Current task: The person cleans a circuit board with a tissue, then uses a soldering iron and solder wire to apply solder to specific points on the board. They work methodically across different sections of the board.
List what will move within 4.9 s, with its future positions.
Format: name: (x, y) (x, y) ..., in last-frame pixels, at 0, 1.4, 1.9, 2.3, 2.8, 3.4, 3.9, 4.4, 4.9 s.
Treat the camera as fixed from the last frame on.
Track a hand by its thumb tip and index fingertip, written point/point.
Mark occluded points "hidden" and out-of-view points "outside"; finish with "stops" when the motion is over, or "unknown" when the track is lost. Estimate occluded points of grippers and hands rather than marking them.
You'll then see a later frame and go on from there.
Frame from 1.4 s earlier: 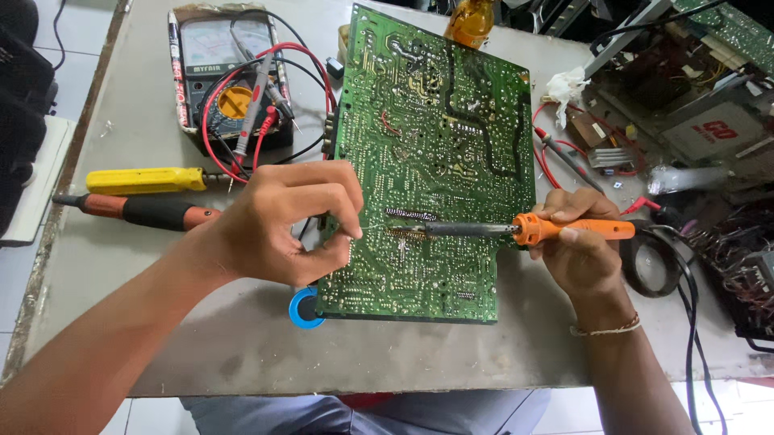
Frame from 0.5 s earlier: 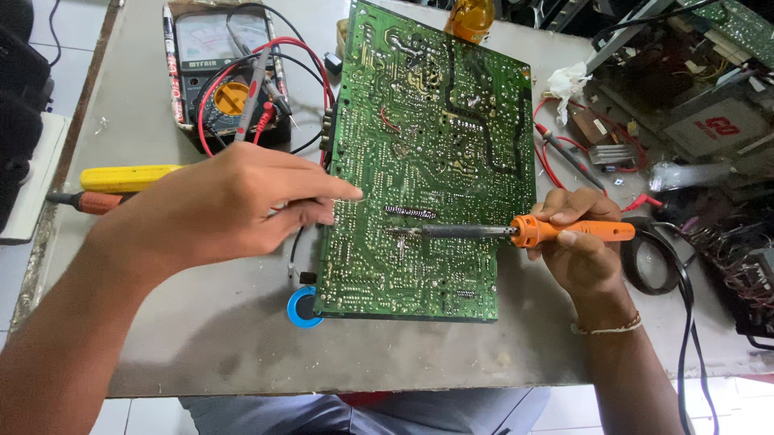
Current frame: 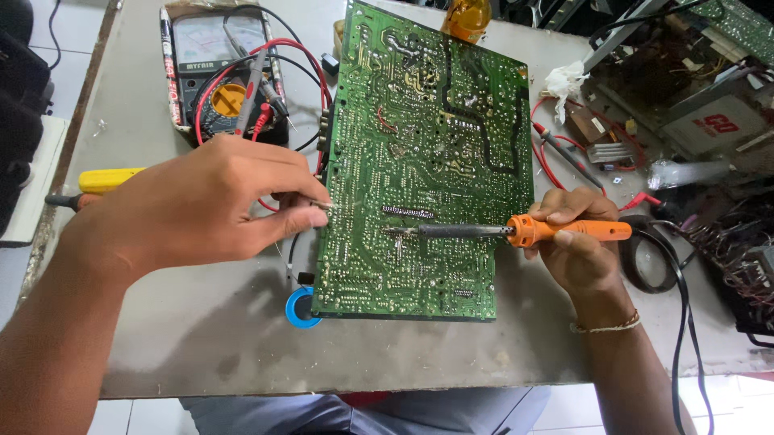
thin silver solder wire: (331, 208) (352, 214) (351, 214) (353, 216) (354, 217) (363, 220) (372, 224) (383, 228) (386, 228)
left hand: (318, 217)/(317, 216) (340, 208)/(342, 211) (338, 211)/(343, 211) (338, 215)/(345, 218) (339, 212)/(347, 216) (348, 217)/(353, 221) (356, 223)/(361, 225) (369, 221)/(371, 227) (373, 222)/(374, 227)
right hand: (559, 236)/(555, 224) (563, 234)/(557, 221) (561, 234)/(555, 222) (561, 233)/(555, 222) (563, 234)/(557, 222) (565, 231)/(561, 219) (565, 230)/(563, 220) (571, 226)/(568, 217) (572, 228)/(569, 218)

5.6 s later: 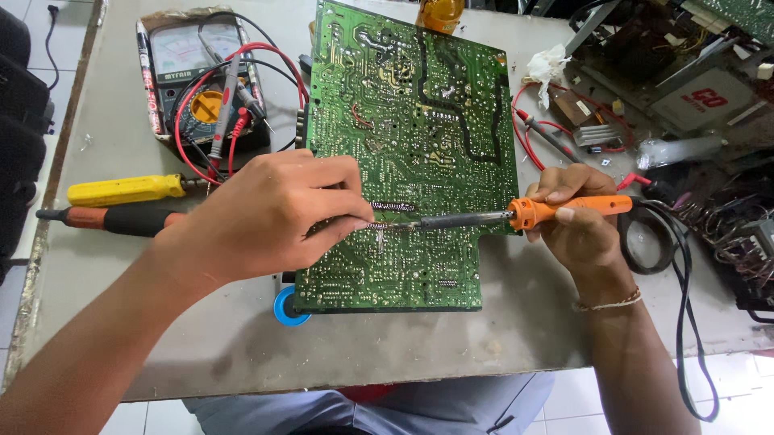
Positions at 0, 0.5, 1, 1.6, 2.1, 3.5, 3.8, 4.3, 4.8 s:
orange soldering iron: (522, 214) (523, 213) (523, 214) (523, 212) (526, 211) (536, 212) (537, 210) (541, 213) (545, 212)
thin silver solder wire: (374, 224) (376, 223) (327, 221) (321, 210) (327, 212) (342, 210) (350, 209) (355, 210) (361, 210)
left hand: (361, 216)/(361, 222) (364, 221)/(363, 220) (305, 227)/(314, 230) (307, 215)/(304, 215) (314, 216)/(314, 218) (329, 212)/(330, 215) (335, 212)/(335, 218) (340, 210)/(339, 219) (344, 211)/(344, 217)
right hand: (559, 214)/(557, 203) (560, 214)/(556, 203) (560, 214)/(556, 203) (561, 212)/(557, 202) (564, 213)/(559, 202) (574, 212)/(570, 203) (575, 213)/(571, 203) (581, 214)/(576, 203) (586, 213)/(581, 203)

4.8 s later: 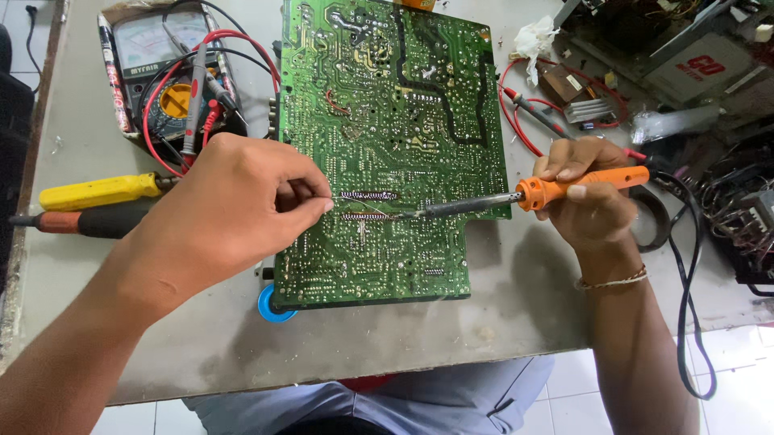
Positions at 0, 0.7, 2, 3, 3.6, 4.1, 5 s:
thin silver solder wire: (337, 201) (341, 200) (344, 200) (344, 201) (344, 202) (347, 202) (353, 211)

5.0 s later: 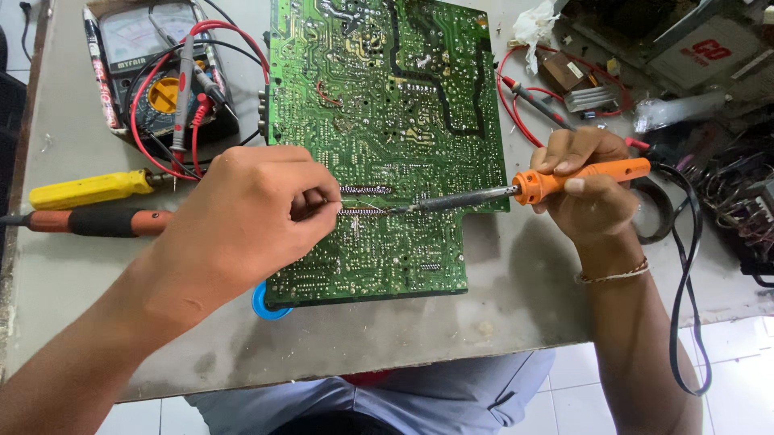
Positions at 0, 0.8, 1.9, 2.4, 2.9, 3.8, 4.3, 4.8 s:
orange soldering iron: (526, 187) (523, 189) (520, 191) (519, 192) (511, 193) (518, 195) (515, 194) (509, 193)
thin silver solder wire: (346, 205) (344, 204) (342, 204) (345, 207) (339, 206) (339, 206) (332, 204) (327, 206)
left hand: (324, 198)/(323, 212) (323, 198)/(324, 210) (321, 198)/(321, 214) (324, 199)/(323, 216) (317, 200)/(318, 218) (319, 200)/(319, 216) (312, 205)/(317, 210) (307, 206)/(312, 213)
right hand: (570, 187)/(566, 175) (568, 189)/(562, 179) (562, 194)/(558, 181) (561, 193)/(558, 182) (554, 193)/(551, 183) (561, 196)/(556, 184) (558, 195)/(554, 183) (552, 194)/(549, 181)

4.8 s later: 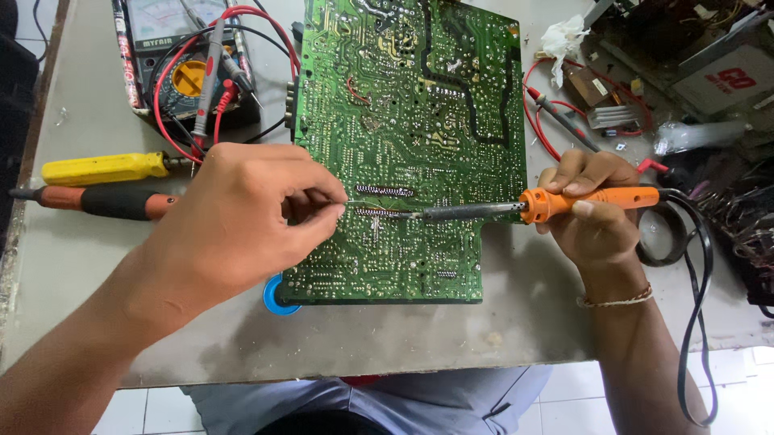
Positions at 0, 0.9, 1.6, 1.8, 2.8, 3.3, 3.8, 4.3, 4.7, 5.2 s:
orange soldering iron: (533, 205) (531, 209) (534, 210) (527, 211) (521, 211) (516, 212) (513, 212) stops
thin silver solder wire: (352, 204) (354, 206) (354, 210) (354, 210) (350, 209) (349, 212) (351, 211) (349, 213) (337, 203) (308, 190)
left hand: (332, 203)/(337, 210) (329, 199)/(334, 212) (324, 206)/(329, 219) (324, 203)/(328, 220) (323, 206)/(325, 217) (320, 210)/(322, 224) (325, 210)/(328, 224) (321, 208)/(322, 230) (319, 211)/(322, 213) (309, 162)/(294, 144)
right hand: (578, 210)/(575, 197) (574, 215)/(569, 203) (580, 217)/(576, 203) (570, 217)/(568, 205) (565, 218)/(563, 205) (558, 218)/(556, 205) (556, 217)/(554, 205) (552, 219)/(549, 205) stops

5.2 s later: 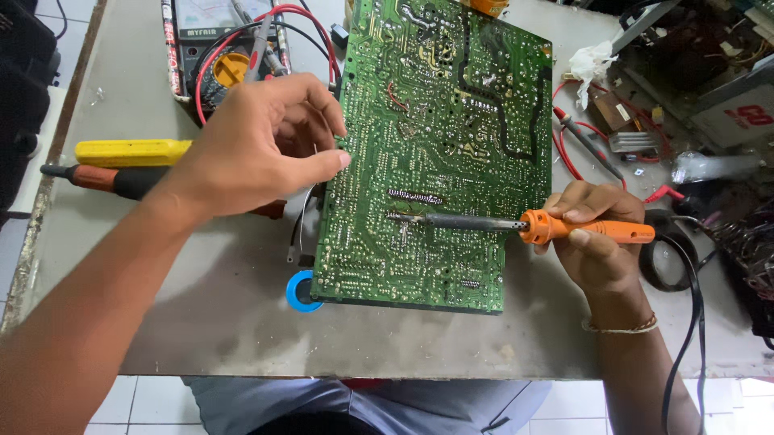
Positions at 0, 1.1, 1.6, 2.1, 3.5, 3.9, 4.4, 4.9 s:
orange soldering iron: (533, 227) (545, 224) (547, 227) (555, 224) (554, 214) (554, 214) (545, 216) (539, 231)
left hand: (347, 161)/(335, 143) (360, 156)/(336, 158) (355, 156)/(337, 154) (356, 156)/(342, 156) (355, 157)/(318, 112) stops
right hand: (575, 235)/(570, 221) (585, 232)/(582, 220) (586, 234)/(583, 221) (596, 229)/(594, 218) (599, 214)/(588, 201) (597, 214)/(587, 202) (588, 214)/(579, 204) (581, 228)/(577, 215)

